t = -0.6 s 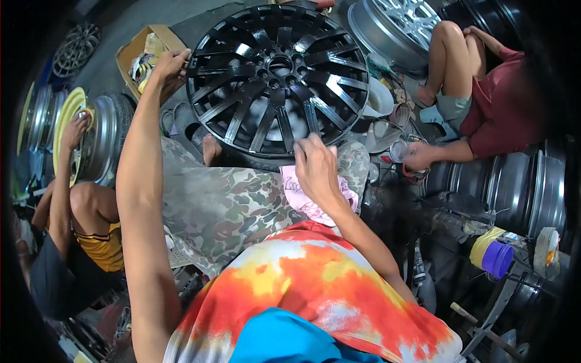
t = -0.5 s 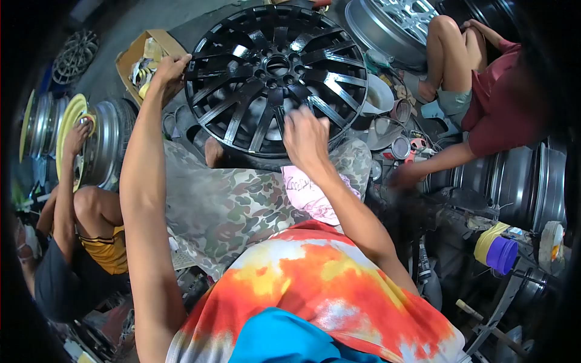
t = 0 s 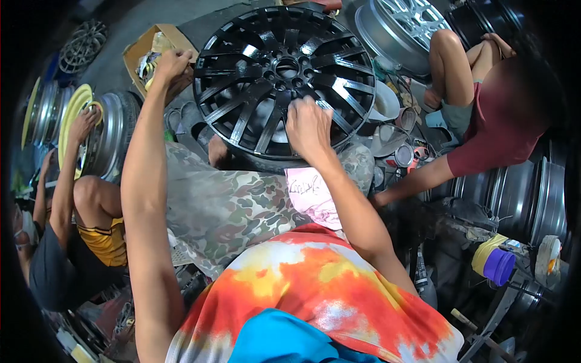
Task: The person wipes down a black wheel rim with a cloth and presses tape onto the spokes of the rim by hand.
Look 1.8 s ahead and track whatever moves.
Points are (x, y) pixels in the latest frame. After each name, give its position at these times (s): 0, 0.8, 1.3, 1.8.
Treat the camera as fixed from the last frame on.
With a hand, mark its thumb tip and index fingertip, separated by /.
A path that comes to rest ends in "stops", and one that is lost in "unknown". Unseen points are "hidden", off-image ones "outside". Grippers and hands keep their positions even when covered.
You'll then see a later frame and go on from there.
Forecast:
small grey piece of tape: (299, 101) (309, 118) (314, 133) (295, 81)
left hand: (191, 49)/(185, 57) (300, 154)/(293, 145) (299, 147)/(292, 138) (293, 83)/(279, 81)
right hand: (293, 109)/(295, 113) (315, 116)/(311, 110) (323, 141)/(324, 137) (341, 143)/(337, 132)

